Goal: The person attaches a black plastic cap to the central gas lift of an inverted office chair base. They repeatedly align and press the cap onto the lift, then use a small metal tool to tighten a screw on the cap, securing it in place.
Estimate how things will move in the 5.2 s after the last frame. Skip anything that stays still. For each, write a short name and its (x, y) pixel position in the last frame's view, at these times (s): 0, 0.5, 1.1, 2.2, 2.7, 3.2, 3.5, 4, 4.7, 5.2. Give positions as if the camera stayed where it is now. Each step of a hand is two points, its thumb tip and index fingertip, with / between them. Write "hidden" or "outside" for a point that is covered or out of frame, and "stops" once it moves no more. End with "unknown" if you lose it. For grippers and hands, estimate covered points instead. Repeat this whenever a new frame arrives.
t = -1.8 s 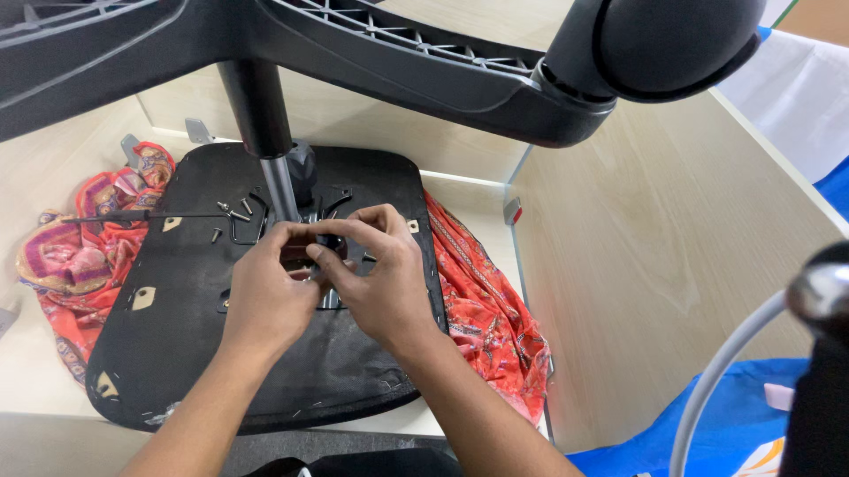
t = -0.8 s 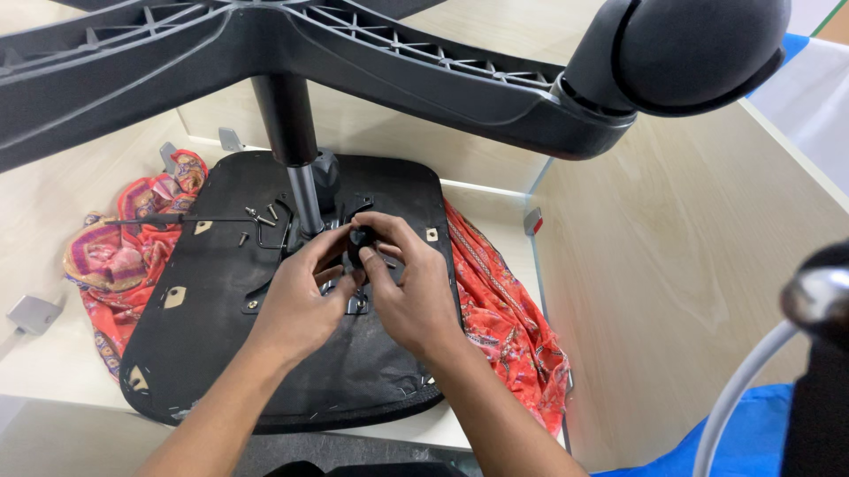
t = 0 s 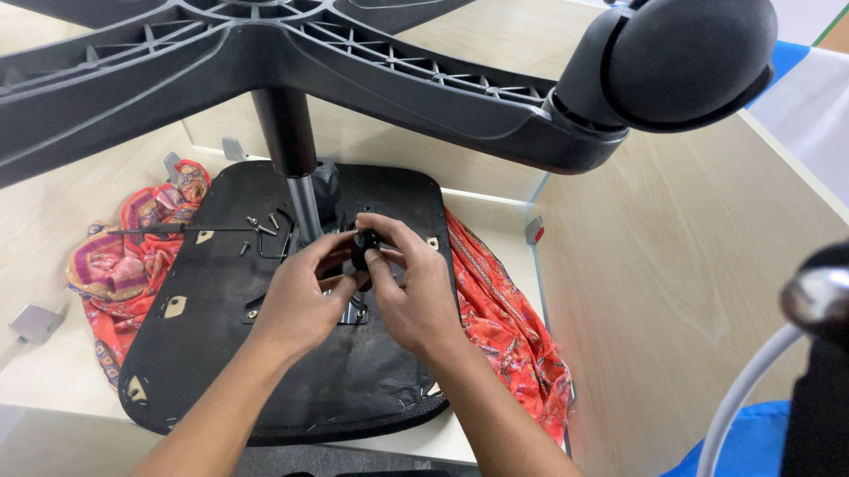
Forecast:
black-handled screwdriver: (363, 250) (326, 250) (320, 258) (318, 258) (357, 253) (371, 237) (327, 241) (292, 249) (262, 257) (262, 251)
small metal screw: hidden hidden (359, 312) (380, 286) stops
left hand: (361, 273)/(363, 237) (328, 267)/(317, 241) (323, 276)/(308, 249) (323, 280)/(308, 254) (350, 276)/(345, 251) (245, 217)/(249, 214) (108, 174)/(155, 164) (30, 146)/(126, 156) (198, 265)/(238, 243) (193, 263)/(237, 242)
right hand: (368, 250)/(361, 218) (358, 319)/(354, 304) (359, 316)/(363, 308) (397, 277)/(395, 271) (344, 272)/(359, 244) (359, 242)/(374, 214) (313, 249)/(328, 217) (279, 259)/(291, 229) (252, 269)/(256, 234) (248, 266)/(253, 235)

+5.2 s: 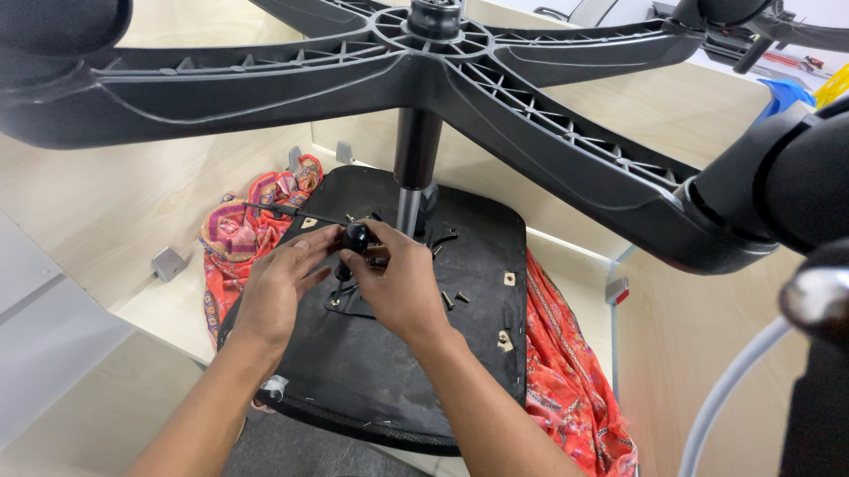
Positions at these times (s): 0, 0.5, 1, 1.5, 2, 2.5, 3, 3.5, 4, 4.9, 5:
black-handled screwdriver: (354, 244) (329, 246) (329, 248) (330, 250) (332, 253) (330, 247) (323, 240) (319, 252) (326, 246) stops
left hand: (297, 241)/(332, 230) (321, 257)/(327, 229) (325, 265)/(319, 237) (330, 268)/(321, 240) (338, 264)/(326, 239) (338, 264)/(323, 237) (334, 253)/(319, 220) (333, 258)/(314, 219) (332, 266)/(319, 227) (336, 258)/(317, 231) (336, 259)/(318, 233)
right hand: (343, 254)/(351, 229) (323, 251)/(329, 222) (322, 249)/(322, 227) (316, 256)/(318, 234) (322, 253)/(322, 232) (320, 249)/(317, 225) (321, 251)/(319, 221) (318, 262)/(310, 236) (318, 257)/(329, 230) (317, 258)/(319, 227) (323, 254)/(319, 226)

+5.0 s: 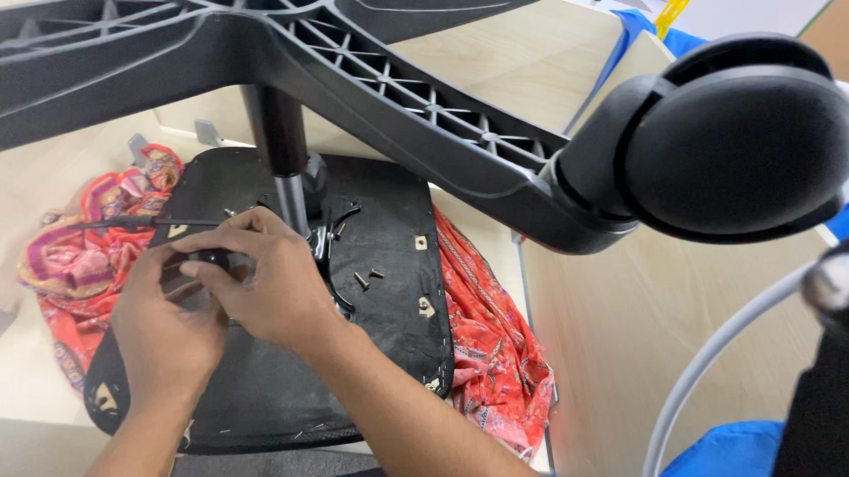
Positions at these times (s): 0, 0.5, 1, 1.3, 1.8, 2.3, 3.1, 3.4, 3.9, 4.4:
black-handled screwdriver: (210, 262) (216, 257) (203, 266) (203, 263) (190, 261) (195, 262) (219, 269) (214, 260) (210, 261) (205, 266)
left hand: (221, 275)/(190, 248) (230, 273)/(207, 240) (215, 290)/(214, 258) (214, 281)/(208, 247) (204, 277)/(190, 240) (203, 276)/(199, 241) (231, 276)/(213, 244) (219, 271)/(198, 239) (221, 278)/(198, 259) (221, 287)/(195, 267)
right hand: (195, 276)/(183, 243) (203, 265)/(199, 237) (186, 275)/(183, 244) (191, 259)/(174, 232) (177, 260)/(158, 228) (192, 263)/(174, 232) (207, 279)/(201, 245) (207, 266)/(194, 234) (195, 271)/(190, 242) (187, 282)/(182, 255)

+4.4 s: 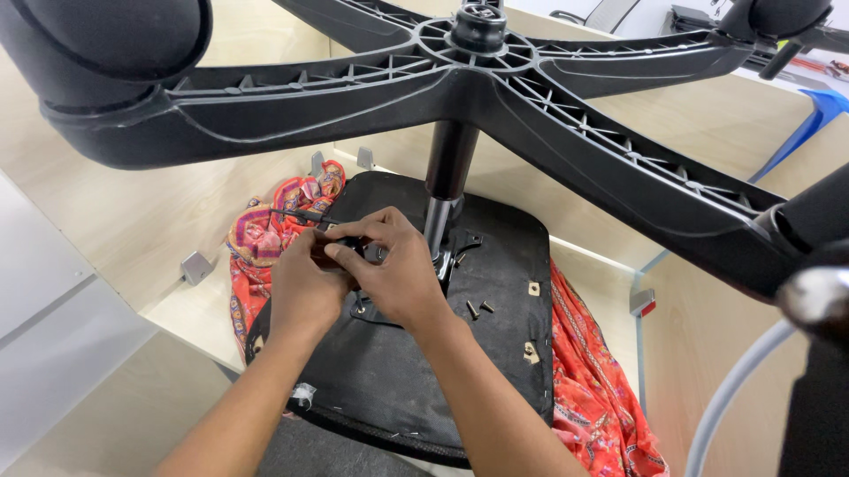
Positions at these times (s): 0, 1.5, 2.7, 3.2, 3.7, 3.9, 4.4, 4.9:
left hand: (355, 269)/(337, 249) (353, 253)/(333, 240) (340, 257)/(335, 241) (352, 256)/(334, 224) (347, 262)/(345, 233) (346, 262)/(323, 239) (326, 255)/(314, 250) (341, 260)/(326, 248)
right hand: (339, 258)/(338, 237) (327, 247)/(328, 220) (328, 256)/(322, 233) (338, 250)/(333, 217) (340, 242)/(332, 212) (331, 249)/(328, 219) (313, 263)/(316, 236) (314, 258)/(316, 230)

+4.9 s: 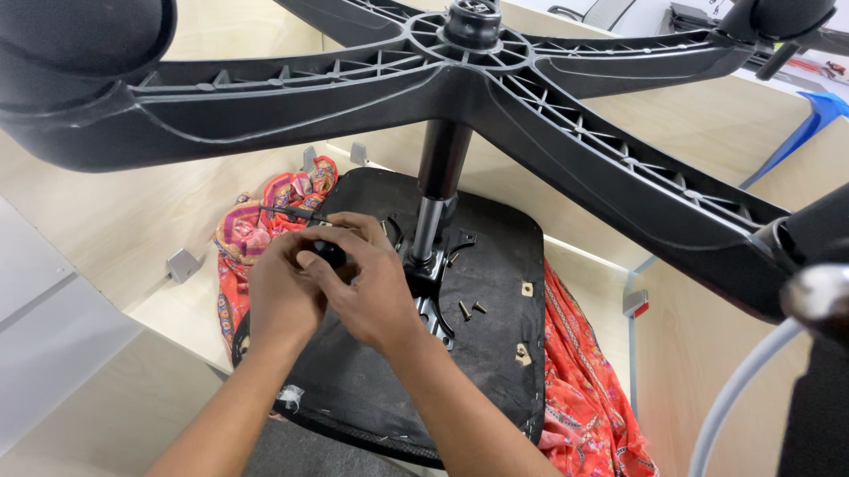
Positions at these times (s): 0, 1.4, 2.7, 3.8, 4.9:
black-handled screwdriver: (328, 256) (339, 245) (350, 239) (324, 249) (340, 241)
left hand: (335, 261)/(321, 249) (347, 268)/(329, 247) (354, 259)/(339, 230) (333, 263)/(330, 234) (338, 262)/(335, 223)
right hand: (307, 260)/(309, 231) (329, 255)/(330, 221) (350, 238)/(351, 204) (324, 249)/(317, 226) (338, 244)/(332, 219)

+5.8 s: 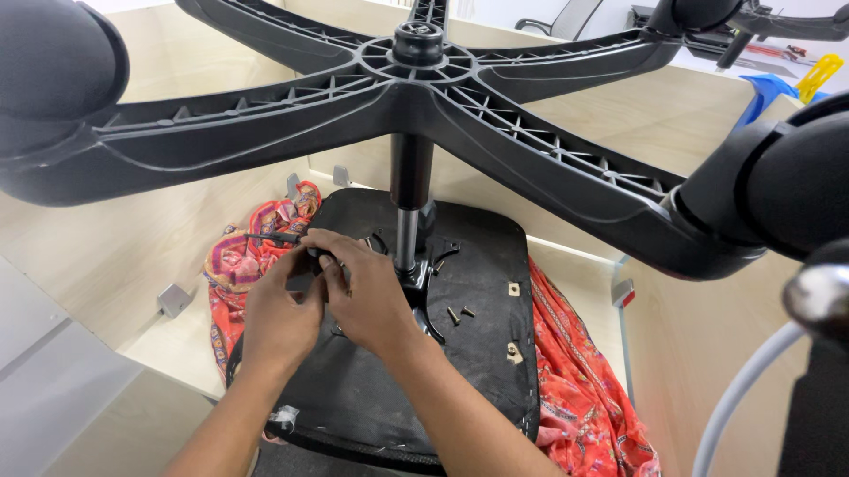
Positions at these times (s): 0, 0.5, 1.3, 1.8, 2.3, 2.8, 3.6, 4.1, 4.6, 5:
black-handled screwdriver: (318, 260) (326, 260) (320, 265) (329, 260) (329, 251) (335, 256) (328, 255) (321, 255) (328, 251) (335, 249)
left hand: (324, 271)/(312, 244) (330, 273)/(322, 241) (322, 274)/(317, 238) (323, 272)/(310, 247) (330, 263)/(320, 235) (332, 264)/(323, 236) (320, 267)/(315, 240) (314, 268)/(304, 242) (320, 268)/(313, 233) (330, 264)/(326, 231)

